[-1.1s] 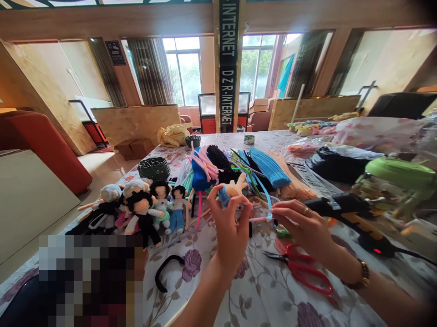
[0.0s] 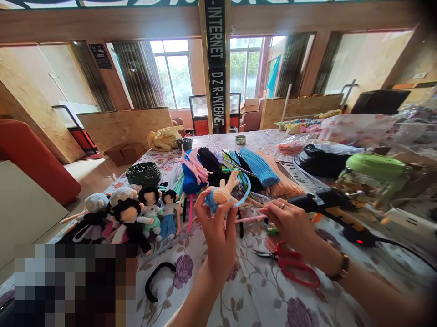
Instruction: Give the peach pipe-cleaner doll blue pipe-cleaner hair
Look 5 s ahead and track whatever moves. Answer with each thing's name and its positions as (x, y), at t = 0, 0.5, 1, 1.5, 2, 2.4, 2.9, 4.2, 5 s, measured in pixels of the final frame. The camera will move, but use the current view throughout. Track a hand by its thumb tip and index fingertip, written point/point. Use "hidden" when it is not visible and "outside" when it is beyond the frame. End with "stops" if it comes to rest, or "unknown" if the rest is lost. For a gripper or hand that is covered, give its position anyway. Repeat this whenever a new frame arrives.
peach pipe-cleaner doll with blue hair: (221, 197) (236, 202) (252, 211) (250, 208) (245, 205) (243, 204) (236, 202) (252, 213) (257, 213)
light blue pipe cleaner: (248, 191) (253, 199) (266, 225) (264, 225) (265, 219) (265, 214) (291, 193) (282, 208) (286, 202)
left hand: (233, 209)/(236, 208) (245, 220)/(252, 217) (258, 231)/(265, 226) (255, 221)/(241, 195) (255, 214)/(241, 195) (245, 207)/(238, 195) (235, 205)/(229, 192) (248, 209)/(247, 203) (249, 208)/(254, 200)
right hand: (263, 209)/(265, 213) (260, 218)/(255, 208) (264, 222)/(254, 224) (265, 220)/(255, 219) (266, 215)/(252, 208) (268, 212)/(254, 206) (291, 196)/(278, 185) (282, 214)/(267, 201) (289, 208)/(277, 193)

